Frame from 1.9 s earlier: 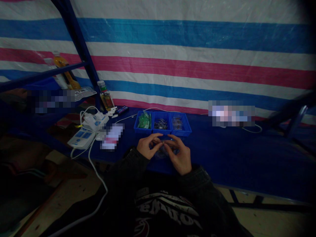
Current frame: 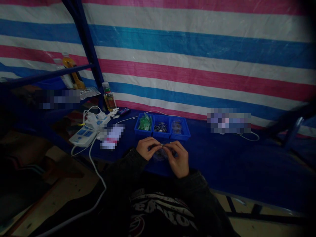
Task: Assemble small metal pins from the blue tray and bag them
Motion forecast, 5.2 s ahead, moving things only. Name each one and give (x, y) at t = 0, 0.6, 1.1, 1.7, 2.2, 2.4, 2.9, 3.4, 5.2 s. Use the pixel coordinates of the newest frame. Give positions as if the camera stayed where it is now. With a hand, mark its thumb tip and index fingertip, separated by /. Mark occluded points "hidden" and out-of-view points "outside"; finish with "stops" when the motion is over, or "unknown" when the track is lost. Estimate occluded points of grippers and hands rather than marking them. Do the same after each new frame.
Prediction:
small clear bag of pins: (162, 149) (164, 150) (162, 147) (163, 149) (163, 148) (163, 148) (162, 151) (162, 150) (181, 154)
right hand: (166, 148)/(164, 148) (168, 147)/(164, 148) (165, 148)/(166, 140) (165, 150)/(162, 147) (165, 149)/(163, 145) (165, 149)/(163, 148) (166, 150)/(162, 149) (166, 149)/(164, 151) unknown

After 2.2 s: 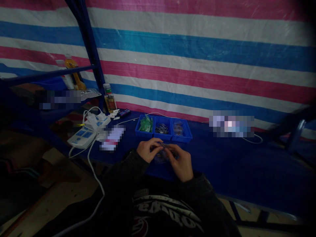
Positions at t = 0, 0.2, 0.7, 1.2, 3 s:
small clear bag of pins: (164, 149) (164, 150) (164, 152) (164, 152) (183, 155)
left hand: (162, 148)/(163, 142) (163, 148)/(164, 147) (161, 145)/(163, 149) (163, 148)/(162, 151) (159, 145)/(158, 150)

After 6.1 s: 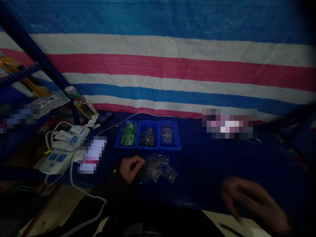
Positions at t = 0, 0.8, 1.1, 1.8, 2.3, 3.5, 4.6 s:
small clear bag of pins: (171, 174) (168, 171) (149, 172) (147, 174) (146, 169) stops
left hand: (145, 162)/(145, 167) (143, 163)/(145, 166) (146, 171)/(147, 164) (146, 172)/(146, 170) (145, 169)/(141, 164) (143, 169)/(144, 168) (142, 167)/(145, 164)
right hand: (204, 182)/(204, 184) (175, 175)/(175, 176) (152, 170)/(157, 170) (150, 172)/(149, 173) (149, 172)/(151, 169) (149, 172)/(147, 170) (150, 172)/(148, 169)

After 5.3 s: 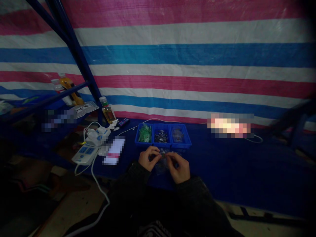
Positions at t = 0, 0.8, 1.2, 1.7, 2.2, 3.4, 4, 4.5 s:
small clear bag of pins: (164, 155) (169, 162) hidden hidden hidden hidden hidden hidden
left hand: (161, 156)/(159, 152) (159, 153)/(159, 149) (160, 154)/(160, 150) (161, 156)/(161, 150) (161, 157)/(161, 158) (162, 158)/(162, 158) (157, 153)/(162, 153) (161, 156)/(160, 160)
right hand: (168, 158)/(165, 157) (176, 153)/(173, 150) (166, 158)/(166, 152) (169, 156)/(166, 156) (165, 159)/(163, 156) (167, 158)/(165, 159) (168, 158)/(164, 153) (166, 158)/(165, 160)

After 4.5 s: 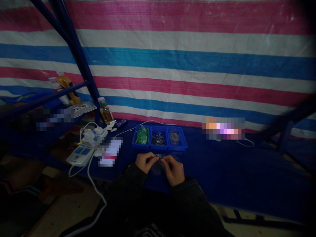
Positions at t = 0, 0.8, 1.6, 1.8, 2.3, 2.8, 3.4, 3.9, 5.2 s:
small clear bag of pins: (160, 159) (160, 160) (166, 149) (166, 166) (168, 165) hidden hidden hidden hidden
small clear bag of pins: hidden hidden hidden hidden hidden hidden (169, 160) (166, 163) (160, 161)
left hand: (159, 158)/(157, 162) (158, 158)/(157, 154) (153, 153)/(155, 149) (154, 154)/(156, 149) (154, 154)/(156, 149) (156, 155)/(157, 152) (156, 155)/(158, 152) (161, 162)/(162, 157) (159, 160)/(159, 161)
right hand: (163, 160)/(162, 162) (165, 161)/(160, 160) (173, 160)/(168, 153) (171, 160)/(165, 168) (178, 154)/(176, 147) (169, 161)/(166, 155) (176, 159)/(173, 149) (171, 159)/(173, 153) (162, 161)/(159, 162)

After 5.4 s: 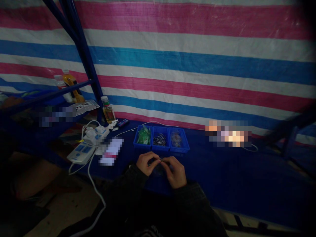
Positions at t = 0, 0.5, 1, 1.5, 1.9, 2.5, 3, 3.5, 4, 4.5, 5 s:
small clear bag of pins: (161, 162) (162, 164) (162, 164) (162, 163) (161, 163) (162, 160) (162, 159) (162, 163) (163, 163) (172, 163) (168, 166)
right hand: (164, 162)/(161, 163) (164, 163)/(163, 169) (164, 163)/(162, 167) (166, 163)/(166, 159) (168, 163)/(163, 159) (165, 162)/(166, 160) (167, 162)/(164, 158) (166, 162)/(165, 163) (169, 162)/(164, 159) (185, 161)/(177, 159) (175, 157)/(170, 158)

